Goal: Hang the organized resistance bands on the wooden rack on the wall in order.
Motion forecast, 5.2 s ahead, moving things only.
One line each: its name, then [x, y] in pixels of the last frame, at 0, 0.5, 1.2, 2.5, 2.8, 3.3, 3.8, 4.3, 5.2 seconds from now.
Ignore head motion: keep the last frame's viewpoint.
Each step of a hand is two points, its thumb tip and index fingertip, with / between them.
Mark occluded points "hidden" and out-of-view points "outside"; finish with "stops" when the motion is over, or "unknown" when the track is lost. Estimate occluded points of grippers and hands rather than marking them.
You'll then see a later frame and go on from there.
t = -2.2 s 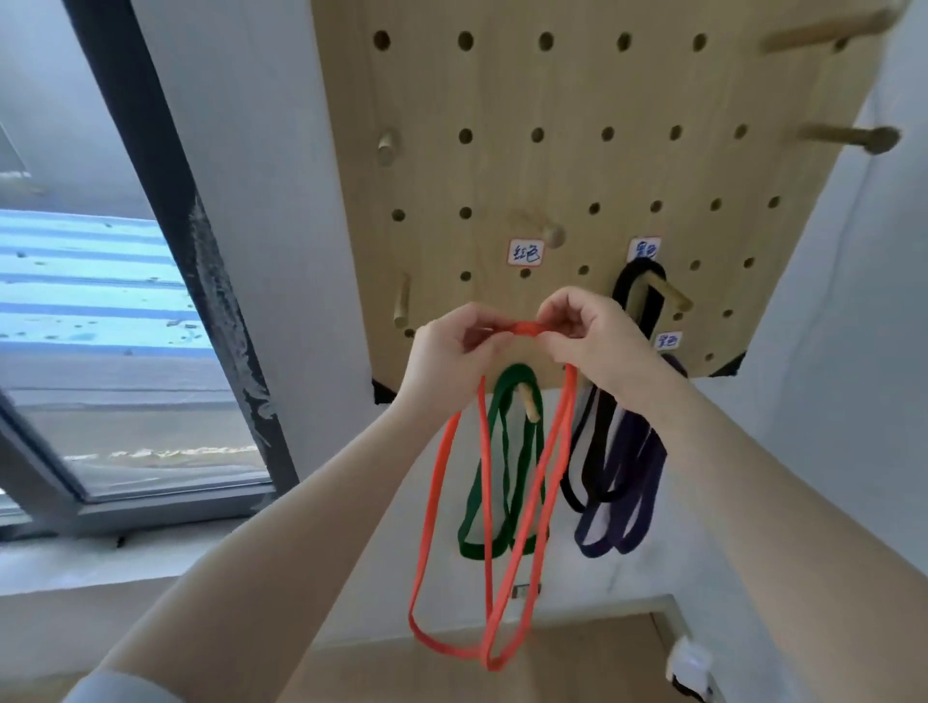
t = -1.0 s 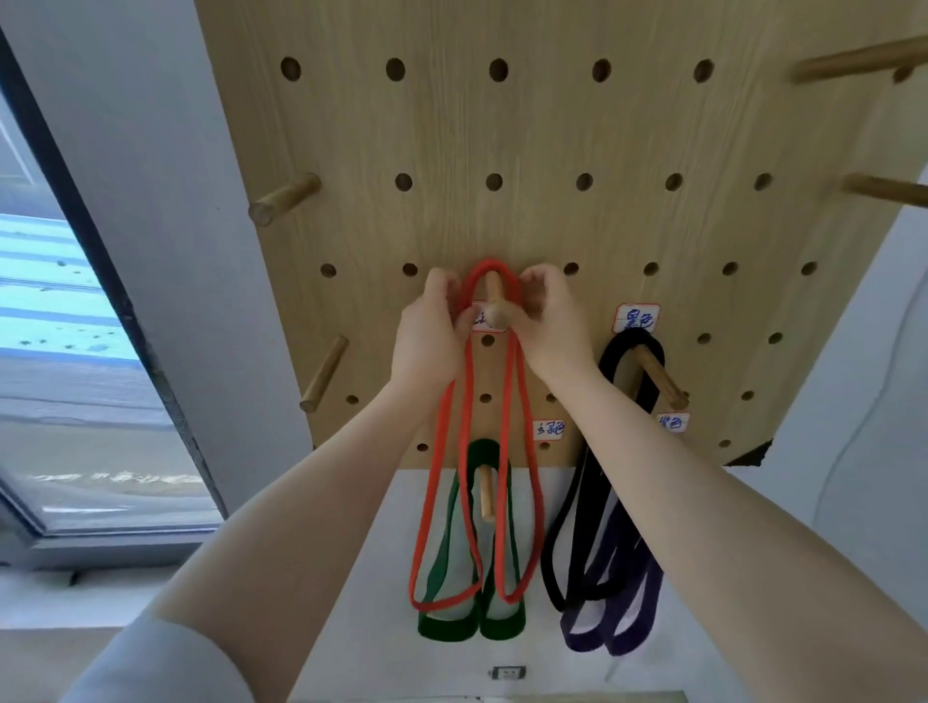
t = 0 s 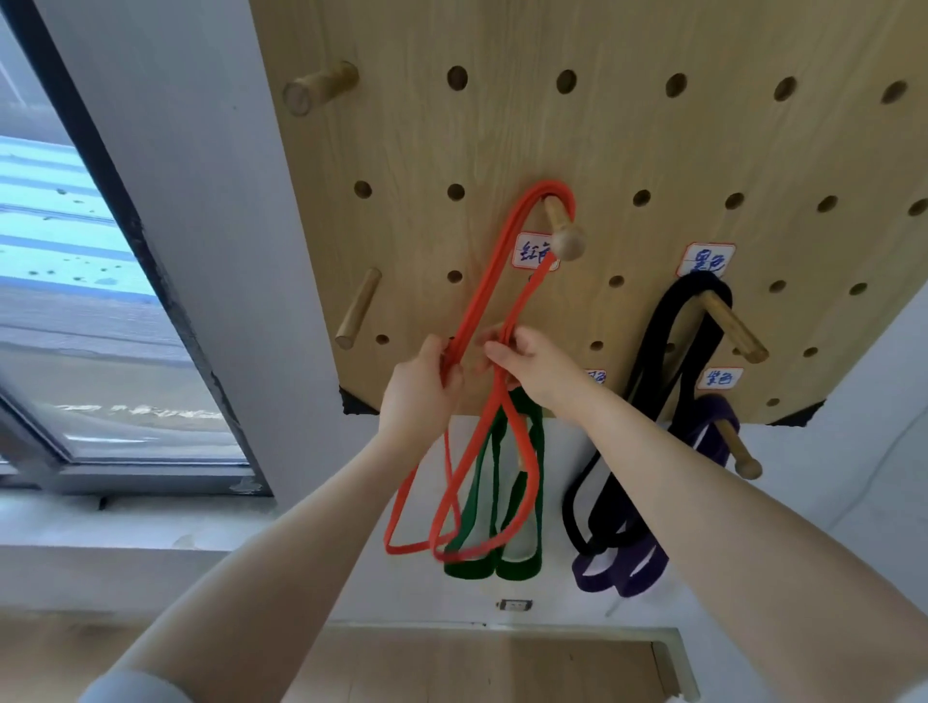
red resistance band: [486, 374] [513, 395] [485, 368] [500, 349] [504, 350] [503, 350] [503, 349] [499, 355] [483, 368]
left hand: [453, 359]/[456, 361] [468, 383]/[477, 393] [440, 392]/[455, 369] [449, 398]/[446, 391] [484, 405]/[481, 399] [477, 388]/[477, 394] [482, 354]/[493, 346] [470, 360]/[477, 342] [452, 362]/[461, 369]
right hand: [483, 338]/[475, 341] [535, 403]/[530, 410] [484, 373]/[486, 369] [498, 376]/[518, 390] [504, 381]/[516, 394] [503, 379]/[518, 394] [499, 358]/[508, 349] [492, 360]/[486, 355] [503, 364]/[506, 363]

